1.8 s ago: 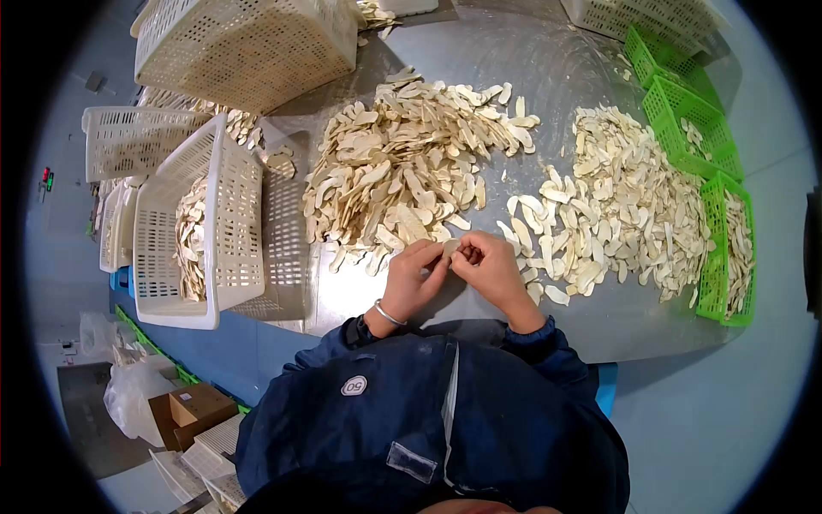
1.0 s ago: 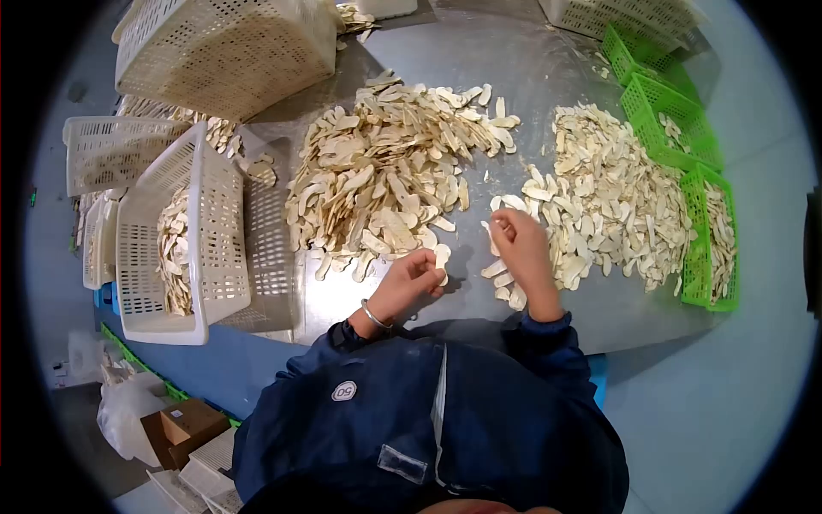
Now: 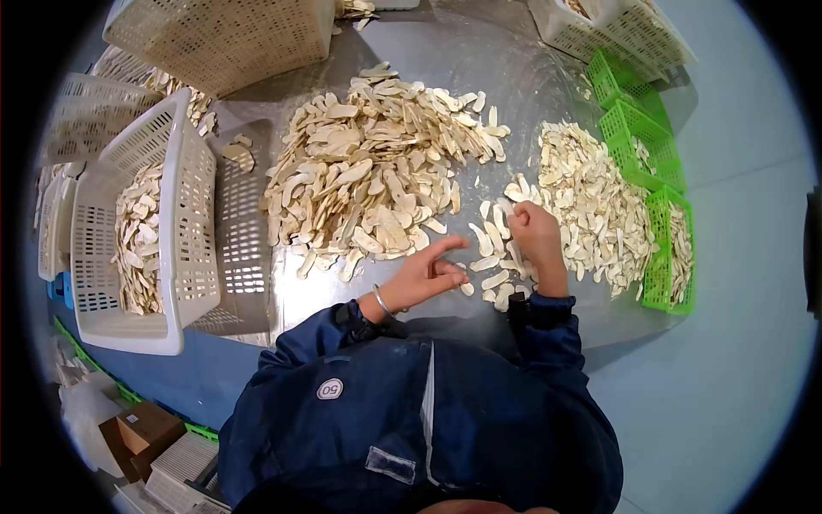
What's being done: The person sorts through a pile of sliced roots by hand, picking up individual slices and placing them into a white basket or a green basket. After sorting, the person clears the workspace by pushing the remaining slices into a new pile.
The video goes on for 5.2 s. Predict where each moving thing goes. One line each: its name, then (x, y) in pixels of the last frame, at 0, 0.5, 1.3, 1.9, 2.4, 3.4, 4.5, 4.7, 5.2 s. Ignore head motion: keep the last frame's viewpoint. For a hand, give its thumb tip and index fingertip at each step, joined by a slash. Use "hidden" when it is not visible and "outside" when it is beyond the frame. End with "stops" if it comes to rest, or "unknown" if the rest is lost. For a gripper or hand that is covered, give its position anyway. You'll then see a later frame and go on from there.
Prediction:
small bunch of pale root slices: (453, 267) (435, 258) (429, 252) (428, 252) (427, 250) (431, 259) (436, 269) (432, 272) (428, 272)
handful of pale root slices: (489, 140) (489, 140) (480, 136) (505, 159) (530, 206) hidden hidden hidden hidden
left hand: (458, 277)/(466, 242) (453, 263)/(462, 250) (447, 257)/(460, 255) (446, 255)/(457, 253) (445, 256)/(457, 253) (439, 251)/(455, 246) (445, 252)/(457, 244) (444, 253)/(454, 251) (445, 252)/(455, 257)
right hand: (513, 218)/(518, 217) (477, 240)/(478, 239) (474, 153)/(484, 119) (504, 172)/(503, 161) (554, 206)/(533, 212) (521, 237)/(517, 221) (501, 220)/(504, 209) (504, 226)/(508, 217) (493, 210)/(496, 197)

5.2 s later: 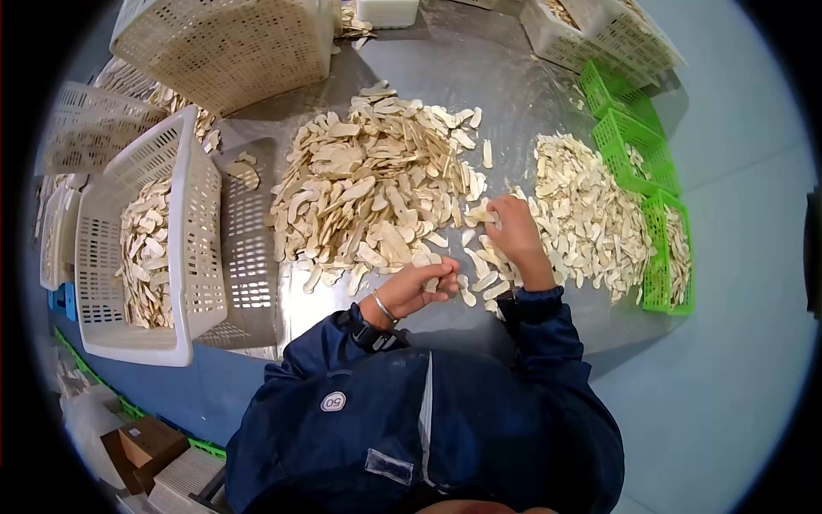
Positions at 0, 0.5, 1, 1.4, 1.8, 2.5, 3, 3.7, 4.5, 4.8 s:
small bunch of pale root slices: (432, 284) (429, 276) (427, 269) (433, 277) (436, 284) (429, 267) stops
long pale root slice: hidden hidden hidden hidden hidden (470, 268) (480, 263) (466, 251) (462, 242) (463, 241)
left hand: (447, 264)/(457, 268) (445, 263)/(457, 266) (443, 262)/(456, 247) (447, 265)/(456, 251) (445, 266)/(457, 256) (451, 273)/(459, 261) (454, 272)/(454, 290) stops
right hand: (492, 222)/(495, 210) (499, 219)/(489, 208) (508, 224)/(502, 223) (515, 252)/(517, 242) (517, 233)/(512, 224) (478, 273)/(474, 260) (476, 270)/(476, 249) (460, 264)/(458, 262) stops

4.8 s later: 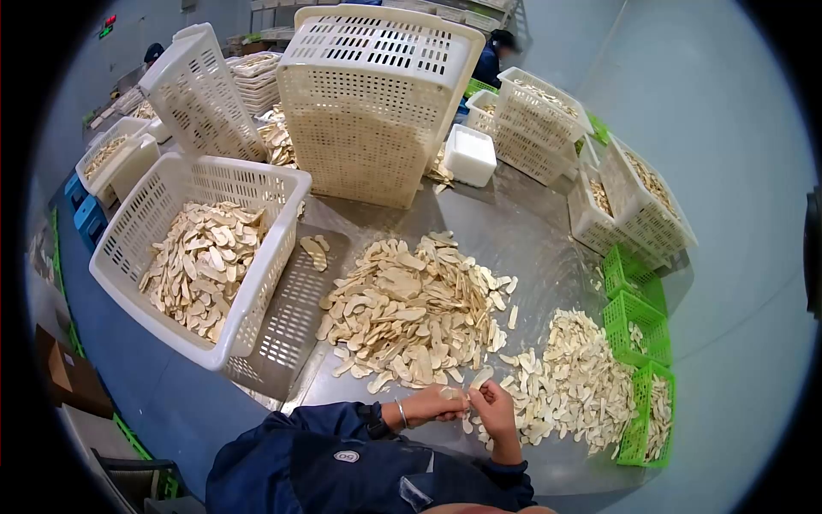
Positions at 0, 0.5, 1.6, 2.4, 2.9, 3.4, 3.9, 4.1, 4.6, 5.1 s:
small bunch of pale root slices: (450, 393) (449, 391) (447, 387) (446, 390) (443, 389) (447, 395) (448, 394) (452, 392) (468, 400) (461, 390)
left hand: (468, 403)/(464, 409) (467, 399)/(460, 409) (463, 395)/(469, 390) (465, 395)/(464, 400) (464, 394)/(452, 403) (466, 403)/(465, 406) (466, 404)/(469, 404) (468, 398)/(472, 397) (482, 394)/(489, 394) (473, 377)/(483, 379)
right hand: (471, 391)/(469, 391) (468, 390)/(470, 393) (481, 388)/(474, 388) (468, 404)/(463, 407) (468, 409)/(462, 410) (482, 409)/(481, 411) (542, 401)/(547, 397) (533, 384)/(542, 372) (553, 370)/(548, 366) (511, 363)/(518, 358)

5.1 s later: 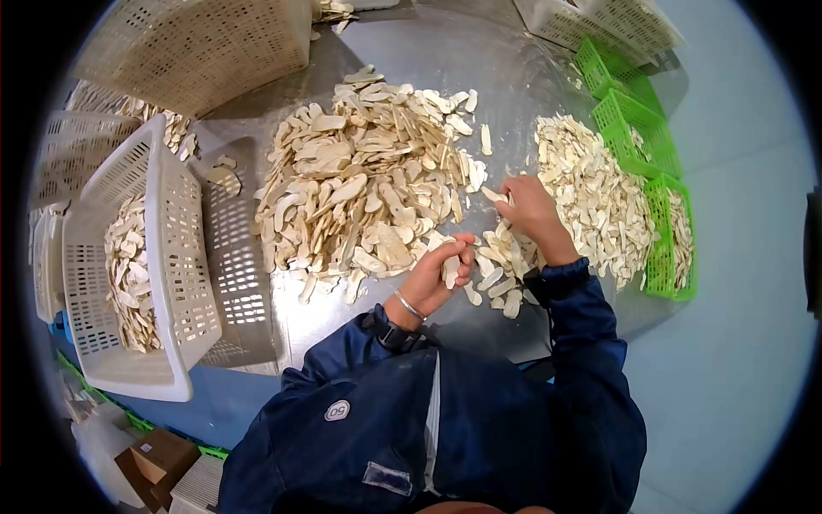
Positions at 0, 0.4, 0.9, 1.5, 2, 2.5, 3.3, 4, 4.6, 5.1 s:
small bunch of pale root slices: (448, 265) (442, 258) (438, 262) (439, 264) (440, 264) (441, 266) (442, 266) (441, 266) (440, 265) (427, 254)
left hand: (459, 244)/(472, 240) (443, 230)/(454, 216) (439, 230)/(453, 225) (442, 231)/(455, 230) (444, 232)/(455, 232) (446, 232)/(457, 232) (447, 234)/(459, 234) (447, 234)/(459, 234) (445, 234)/(456, 232) (428, 224)/(438, 213)
right hand: (502, 203)/(508, 193) (493, 210)/(497, 207) (481, 181)/(487, 184) (500, 184)/(505, 169) (508, 175)/(511, 177) (482, 185)/(493, 182) (505, 194)/(512, 195) (498, 196)/(505, 200) (473, 133)/(476, 123) (482, 147)/(490, 145)

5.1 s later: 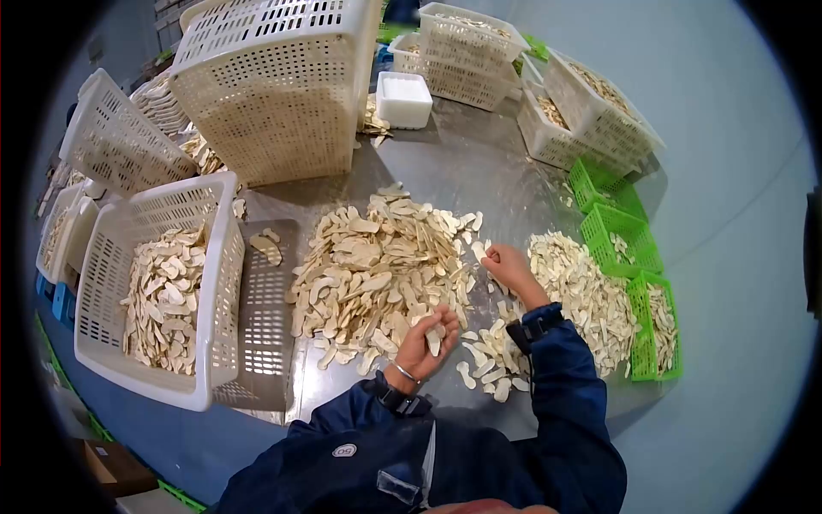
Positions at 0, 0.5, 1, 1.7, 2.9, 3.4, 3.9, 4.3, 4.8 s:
right hand: (483, 260)/(489, 258) (484, 245)/(486, 243) (479, 227)/(483, 216) (479, 226)/(488, 224) (455, 233)/(460, 230) (458, 231)/(463, 230) (467, 240)/(467, 239) (471, 265)/(466, 261) (454, 229)/(455, 220)

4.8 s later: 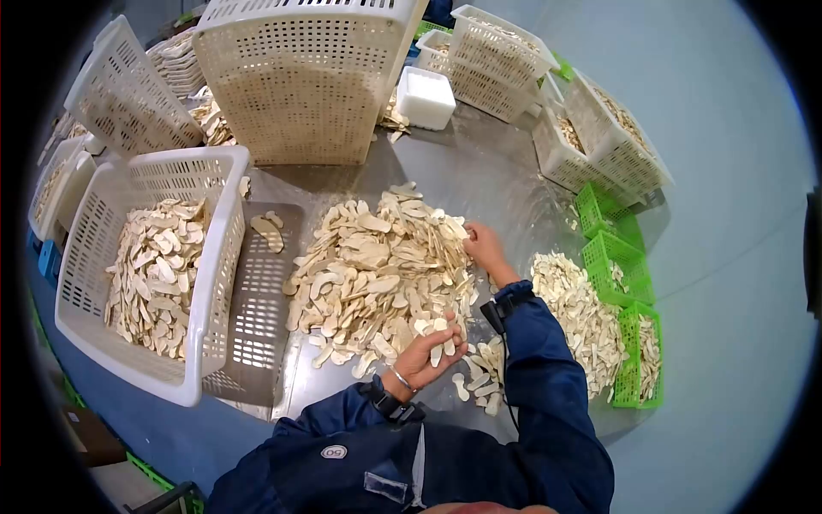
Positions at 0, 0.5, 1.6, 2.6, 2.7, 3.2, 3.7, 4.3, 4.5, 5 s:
broad flat root slice: (459, 230) (472, 299) hidden hidden hidden hidden hidden hidden hidden hidden
short white root slice: hidden hidden (496, 261) (493, 270) (493, 271) (524, 270) (521, 274) hidden hidden hidden
right hand: (465, 239)/(467, 229) (488, 309)/(483, 305) (504, 267)/(503, 267) (495, 282)/(500, 278) (495, 287)/(501, 284) (525, 279)/(523, 275) (523, 281)/(521, 284) (524, 307)/(527, 306) stops

